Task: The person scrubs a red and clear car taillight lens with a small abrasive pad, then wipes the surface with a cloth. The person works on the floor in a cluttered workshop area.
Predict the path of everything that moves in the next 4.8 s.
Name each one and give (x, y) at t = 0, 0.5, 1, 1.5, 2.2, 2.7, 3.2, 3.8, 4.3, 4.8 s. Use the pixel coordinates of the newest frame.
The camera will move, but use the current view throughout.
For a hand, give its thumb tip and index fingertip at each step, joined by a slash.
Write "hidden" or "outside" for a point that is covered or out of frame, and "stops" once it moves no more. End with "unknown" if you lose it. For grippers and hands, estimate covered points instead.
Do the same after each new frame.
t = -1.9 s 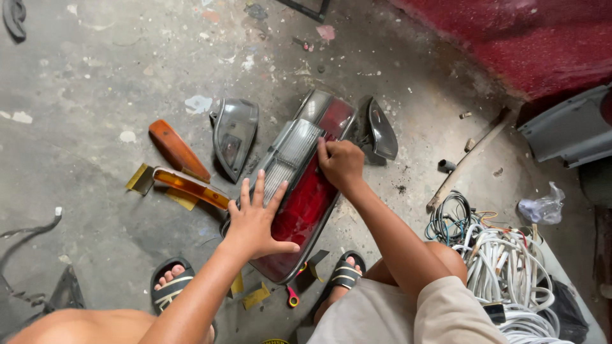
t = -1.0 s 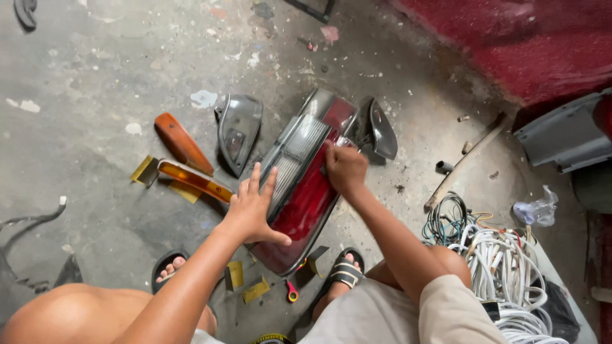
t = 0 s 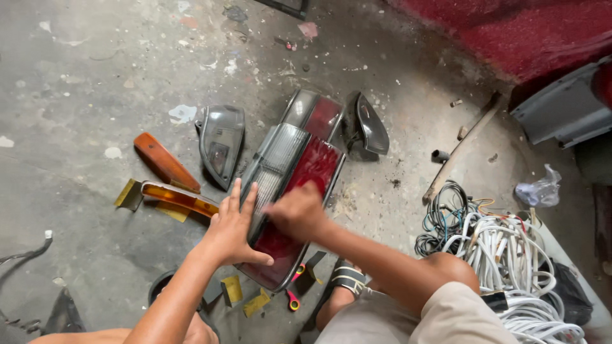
right hand: (267, 207)/(280, 215) (299, 160)/(309, 170) (283, 174)/(294, 185) (258, 223)/(276, 228) (275, 196)/(287, 210) (270, 202)/(281, 211) (291, 161)/(303, 173) (273, 190)/(281, 196) (281, 164)/(290, 174) (257, 199)/(269, 208)

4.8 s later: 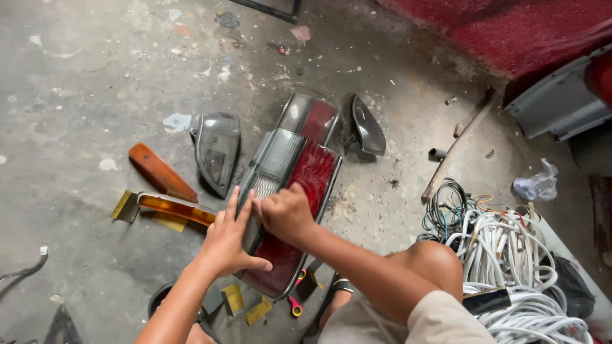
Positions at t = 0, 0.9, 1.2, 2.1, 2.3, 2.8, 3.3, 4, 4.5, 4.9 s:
left hand: (270, 273)/(252, 192) (279, 267)/(255, 191) (293, 260)/(253, 190) (284, 266)/(253, 185) (273, 272)/(251, 188) stops
right hand: (256, 205)/(268, 213) (283, 158)/(294, 172) (271, 183)/(285, 194) (289, 149)/(299, 162) (262, 208)/(274, 219) (271, 194)/(280, 205) (290, 152)/(301, 169) (287, 173)/(297, 189) (290, 149)/(300, 163) (280, 158)/(289, 173)

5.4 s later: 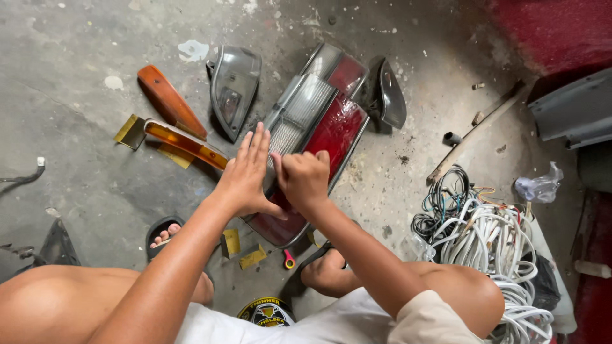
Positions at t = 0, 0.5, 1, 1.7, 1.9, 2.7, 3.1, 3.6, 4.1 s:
red and clear car taillight: (301, 160) (302, 161) (300, 158) (304, 176) (303, 173) (303, 173) (299, 167) (298, 157) (304, 162)
small dark abrasive pad: hidden hidden hidden (352, 194) (329, 193) (336, 170) (341, 149) hidden hidden
left hand: (284, 219)/(267, 131) (288, 219)/(271, 132) (287, 218)/(271, 129) (343, 216)/(325, 173) (344, 222)/(334, 202) (314, 188)/(311, 181) (307, 211)/(272, 149) (307, 219)/(275, 144) (297, 229)/(251, 153)
right hand: (272, 158)/(286, 173) (288, 140)/(297, 152) (316, 110)/(320, 129) (363, 144)/(352, 172) (343, 152)/(332, 182) (341, 169)/(335, 160) (341, 150)/(337, 146) (305, 121)/(321, 133) (288, 154)/(303, 161)

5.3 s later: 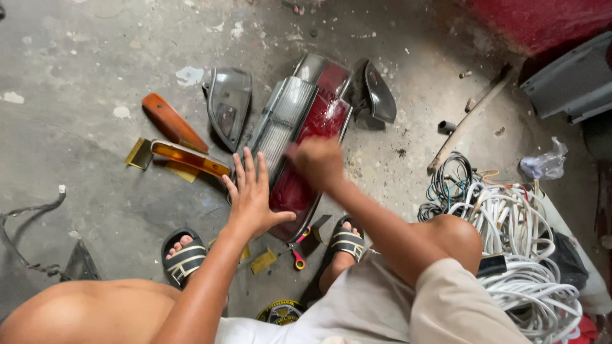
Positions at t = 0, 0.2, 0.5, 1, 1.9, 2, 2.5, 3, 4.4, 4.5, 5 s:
red and clear car taillight: (295, 161) (295, 159) (300, 156) (293, 155) (295, 151) stops
left hand: (292, 219)/(262, 153) (289, 222)/(262, 151) (300, 217)/(266, 145) (310, 213)/(268, 144) (305, 212)/(265, 143) (305, 213)/(264, 145) (307, 213)/(266, 145) (307, 213)/(266, 144) (309, 212)/(268, 144) (308, 212)/(268, 143) (308, 218)/(265, 146)
right hand: (289, 150)/(302, 160) (281, 172)/(299, 178) (291, 165)/(306, 173) (332, 105)/(342, 116) (335, 92)/(343, 113) (320, 128)/(334, 143) (325, 114)/(336, 130) (337, 91)/(345, 109) (329, 115)/(341, 127) (347, 84)/(357, 102) (356, 164)/(349, 122)

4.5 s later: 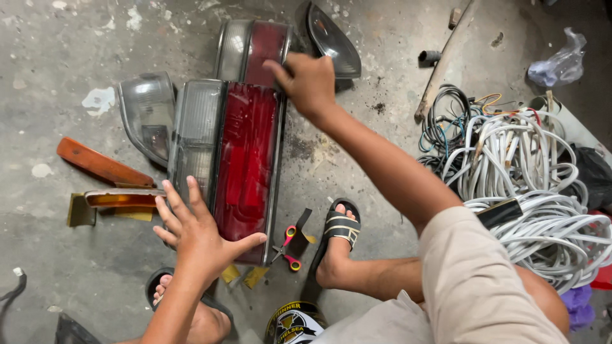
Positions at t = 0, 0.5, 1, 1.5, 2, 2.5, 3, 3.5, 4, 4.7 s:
small dark abrasive pad: hidden (320, 154) (292, 181) (324, 119) (322, 148) (280, 110) (290, 150) (284, 151) (282, 140) (314, 122)
right hand: (264, 65)/(288, 84) (313, 156)/(286, 112) (302, 184)/(269, 184) (306, 115)/(301, 87) (305, 124)/(308, 133) (280, 109)/(277, 97) (265, 153)/(299, 149) (272, 164)/(296, 146) (267, 147)/(301, 135) (303, 117)/(310, 110)

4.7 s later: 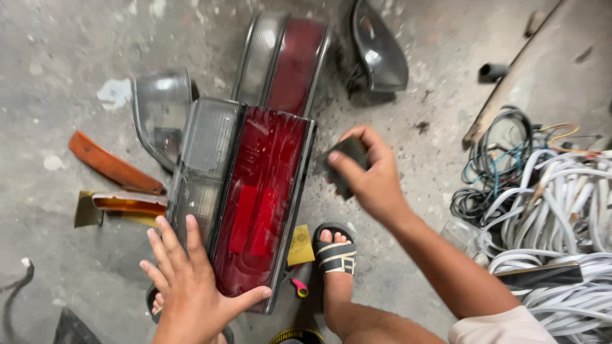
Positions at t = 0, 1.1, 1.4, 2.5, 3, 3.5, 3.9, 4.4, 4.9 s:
red and clear car taillight: (239, 203) (234, 214) (230, 215) (219, 215) (229, 216) (232, 221) (220, 220) (227, 222) (227, 225)
small dark abrasive pad: (344, 164) (255, 167) (263, 178) (271, 153) (270, 151) (269, 176) (274, 137) (271, 163) (260, 208)
left hand: (268, 295)/(185, 217) (272, 180)/(270, 163) (275, 189)/(277, 170) (288, 166)/(290, 144) (290, 163)/(294, 140) (286, 191)/(293, 166) (295, 147)/(301, 123) (285, 175)/(294, 151) (276, 222)/(287, 196)
right hand: (331, 156)/(341, 149) (345, 172)/(344, 161) (322, 104)/(291, 99) (300, 97)/(284, 117) (313, 95)/(287, 118) (318, 99)/(283, 120) (316, 101)/(289, 123) (318, 101)/(283, 123) (323, 104)/(282, 127)

